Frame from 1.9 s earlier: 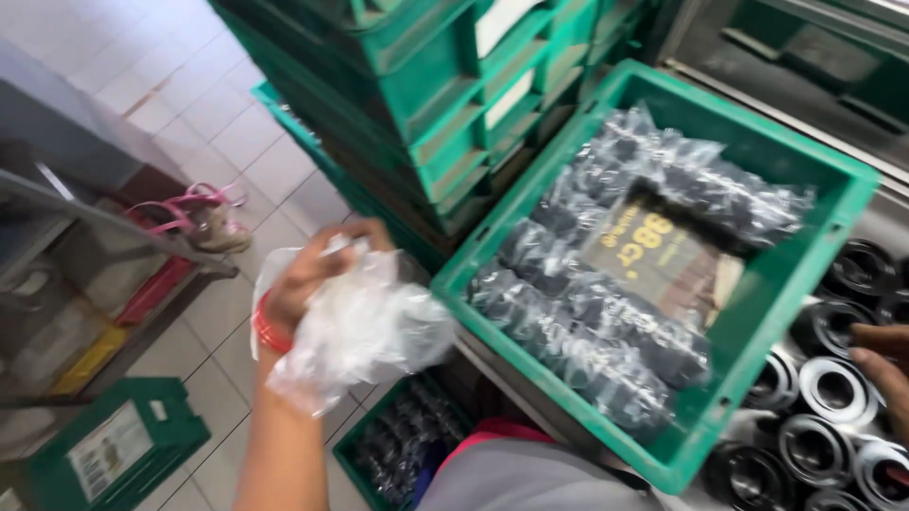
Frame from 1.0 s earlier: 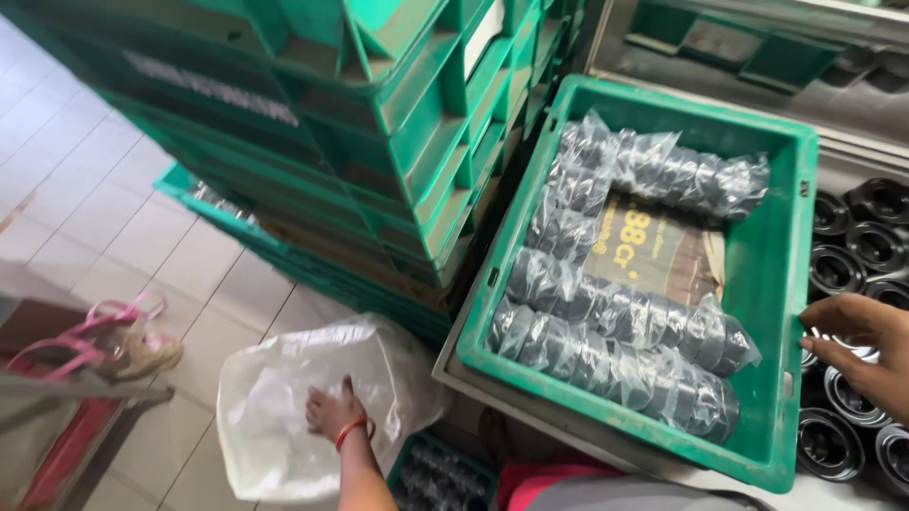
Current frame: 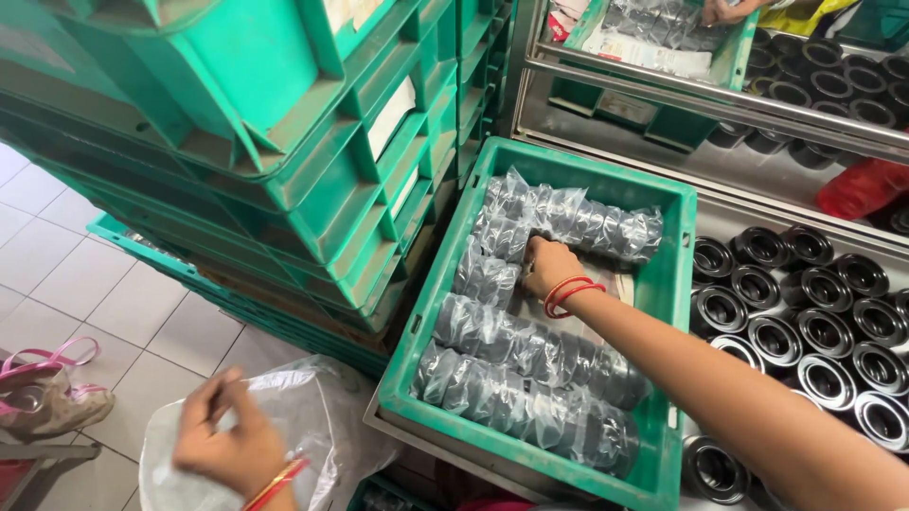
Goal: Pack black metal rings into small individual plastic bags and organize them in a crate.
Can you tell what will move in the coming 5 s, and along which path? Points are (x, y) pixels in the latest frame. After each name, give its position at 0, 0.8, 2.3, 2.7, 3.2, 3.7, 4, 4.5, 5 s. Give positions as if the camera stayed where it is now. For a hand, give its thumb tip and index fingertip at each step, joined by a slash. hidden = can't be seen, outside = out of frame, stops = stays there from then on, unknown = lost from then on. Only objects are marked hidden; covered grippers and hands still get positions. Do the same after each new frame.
small bunch of clear plastic bags: hidden hidden (545, 256) (534, 286) (522, 316) (555, 290) (557, 293) (555, 298) (553, 304)
black metal ring: hidden hidden (557, 255) hidden hidden hidden hidden (606, 276) (592, 294)
black metal ring: hidden hidden hidden hidden hidden (564, 289) (565, 292) (574, 287) (584, 282)
left hand: (243, 376)/(238, 376) (575, 206)/(560, 211) (529, 233)/(538, 214) (548, 236)/(543, 243) (566, 289)/(558, 295) (543, 300)/(523, 280) (546, 300)/(526, 279) (573, 271)/(592, 260) (581, 287)/(575, 259)
right hand: (529, 277)/(531, 265) (532, 286)/(535, 271) (585, 322)/(586, 297) (580, 322)/(579, 296) (589, 298)/(602, 280) (589, 297)/(594, 273) (587, 297)/(592, 268) (606, 294)/(606, 264) (594, 308)/(587, 278)

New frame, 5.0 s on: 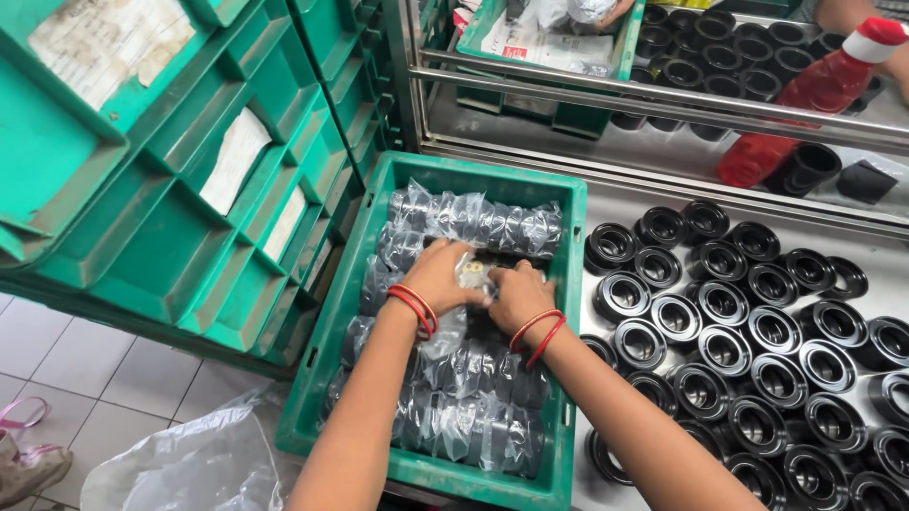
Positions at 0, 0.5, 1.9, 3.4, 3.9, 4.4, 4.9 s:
small bunch of clear plastic bags: (454, 305) (426, 252) (422, 271) (404, 268) outside (165, 503) hidden
black metal ring: (491, 291) (479, 310) (890, 382) hidden hidden hidden hidden
black metal ring: (481, 280) hidden outside hidden hidden hidden hidden
left hand: (474, 286)/(467, 259) (422, 209)/(420, 226) (434, 252)/(434, 248) (424, 245)/(406, 229) (217, 490)/(233, 451) outside (159, 474)/(113, 506)
right hand: (496, 304)/(489, 275) (489, 312)/(484, 277) (893, 389)/outside unknown

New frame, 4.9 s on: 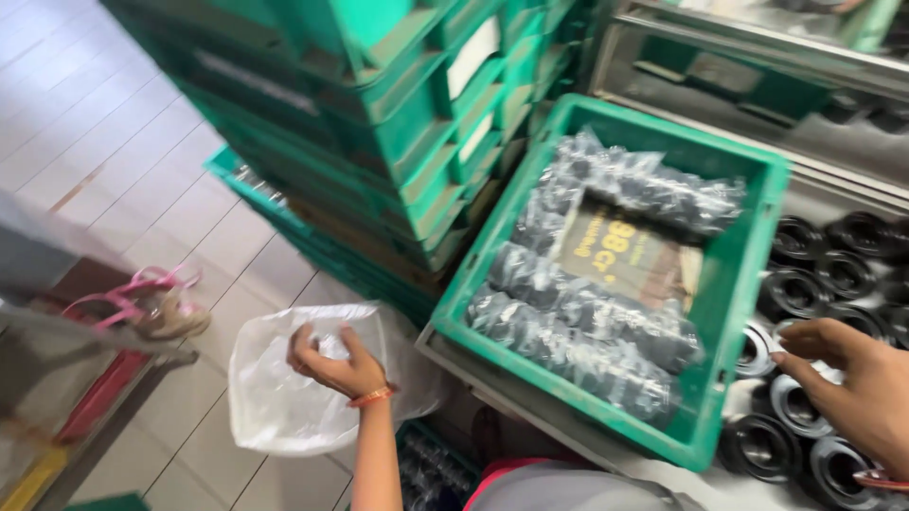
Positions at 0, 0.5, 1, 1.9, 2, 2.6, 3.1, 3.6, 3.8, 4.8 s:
bunch of clear plastic pouches: hidden hidden hidden (660, 217) (656, 216) (647, 202) (660, 197) (717, 281) (705, 275) (642, 242)
black metal ring: hidden hidden hidden (748, 199) (734, 204) (719, 178) (731, 192) (784, 172) (791, 172) hidden
left hand: (337, 320)/(302, 332) (666, 282)/(662, 269) (691, 317)/(680, 291) (664, 195)/(644, 203) (658, 188)/(636, 205) (646, 170)/(652, 182) (638, 157)/(634, 163) (710, 273)/(734, 258) (704, 305)/(727, 290) (635, 201)/(629, 200)
right hand: (778, 354)/(786, 334) (905, 464)/outside outside (673, 247)/(682, 217) (669, 234)/(675, 215) (665, 215)/(664, 220) (668, 213)/(666, 207) (727, 204)/(730, 171) (740, 205)/(739, 173) (681, 231)/(693, 205)

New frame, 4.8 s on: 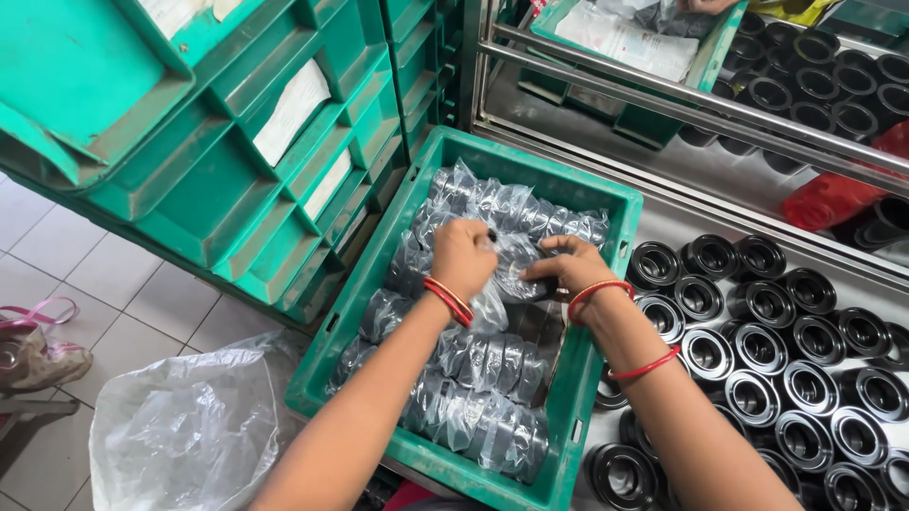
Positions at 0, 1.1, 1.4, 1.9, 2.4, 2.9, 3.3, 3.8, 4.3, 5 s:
bunch of clear plastic pouches: (493, 288) (507, 325) (476, 285) (487, 289) (487, 284) (499, 286) (473, 339) (511, 337) (475, 286) (484, 288)
black metal ring: (523, 278) hidden hidden (508, 270) (500, 268) (527, 255) (553, 291) (545, 300) (520, 311) (520, 311)
black metal ring: hidden hidden hidden hidden hidden hidden hidden (525, 336) (525, 254) (518, 249)
left hand: (480, 249)/(473, 249) (522, 299)/(511, 297) (474, 249)/(462, 256) (503, 252)/(515, 259) (498, 269)/(490, 258) (492, 272)/(492, 250) (515, 398)/(529, 372) (499, 358)/(510, 328) (500, 259)/(503, 254) (499, 239)/(496, 257)
right hand: (528, 275)/(544, 244) (576, 334)/(548, 322) (563, 363)/(540, 342) (529, 262)/(529, 257) (518, 243)/(526, 238) (542, 272)/(532, 253) (572, 298)/(563, 296) (575, 315)/(535, 287) (513, 276)/(515, 264) (517, 275)/(523, 246)

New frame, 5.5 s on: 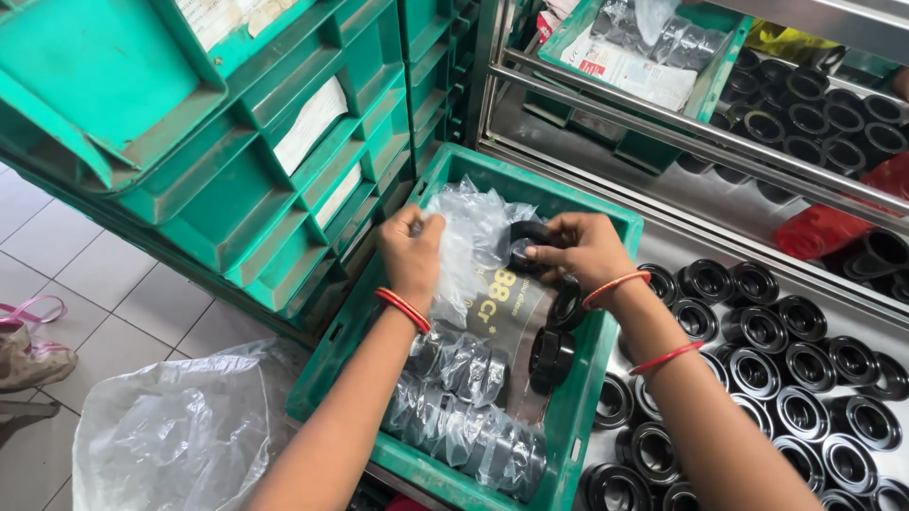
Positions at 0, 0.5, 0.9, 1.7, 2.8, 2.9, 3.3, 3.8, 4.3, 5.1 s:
bunch of clear plastic pouches: (462, 255) (464, 243) (449, 230) (458, 254) hidden hidden hidden (472, 291) (481, 302) (489, 291)
black metal ring: (530, 247) (544, 283) hidden hidden (576, 301) (576, 301) hidden hidden hidden hidden
black metal ring: hidden hidden hidden hidden hidden hidden hidden (524, 256) (526, 258) (510, 271)
left hand: (447, 222)/(431, 244) (478, 231)/(430, 230) (473, 230)/(438, 207) (475, 239)/(440, 233) (457, 259)/(455, 244) (457, 255)/(454, 242) (460, 263)/(458, 239) (500, 254)/(490, 243) (508, 241)/(516, 265) (506, 251)/(500, 262)
right hand: (531, 256)/(534, 248) (569, 322)/(547, 310) (571, 324)/(558, 317) (560, 320)/(557, 318) (541, 397)/(552, 372) (537, 394)/(553, 373) (506, 301)/(505, 284) (508, 265)/(507, 258) (513, 288)/(516, 265) (520, 276)/(525, 269)

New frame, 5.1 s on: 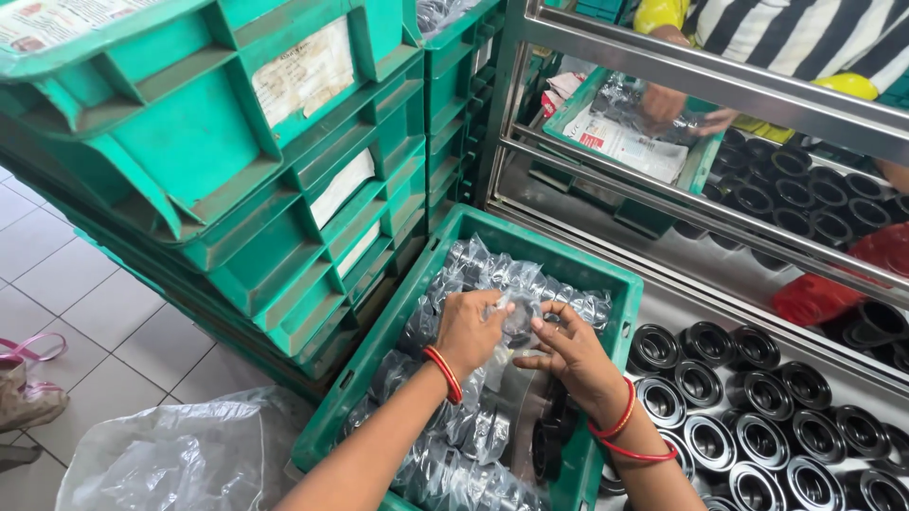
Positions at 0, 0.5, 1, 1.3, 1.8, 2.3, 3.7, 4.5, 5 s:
bunch of clear plastic pouches: (500, 341) (446, 278) (441, 287) (399, 336) (472, 332) (481, 336) (465, 278) (451, 277) (445, 277)
black metal ring: (547, 451) (547, 451) (547, 451) (547, 451) (547, 451) (547, 451) (547, 451) (538, 427) hidden
black metal ring: (520, 322) (546, 322) (558, 330) (566, 335) (579, 343) stops
black metal ring: hidden hidden hidden hidden (490, 332) (516, 299) (550, 340) stops
left hand: (518, 302)/(510, 313) (451, 245)/(425, 260) (431, 272)/(432, 257) (470, 321)/(466, 304) (482, 331)/(490, 313) (523, 317)/(500, 312) (449, 254)/(431, 269) (450, 279)/(449, 257) (445, 272)/(450, 260)
right hand: (531, 327)/(535, 320) (531, 328)/(530, 307) (557, 350)/(554, 356) (558, 359)/(540, 360) (503, 357)/(492, 323) (535, 292)/(520, 298) (548, 398)/(521, 389) (576, 415)/(543, 411) (520, 443)/(502, 429)

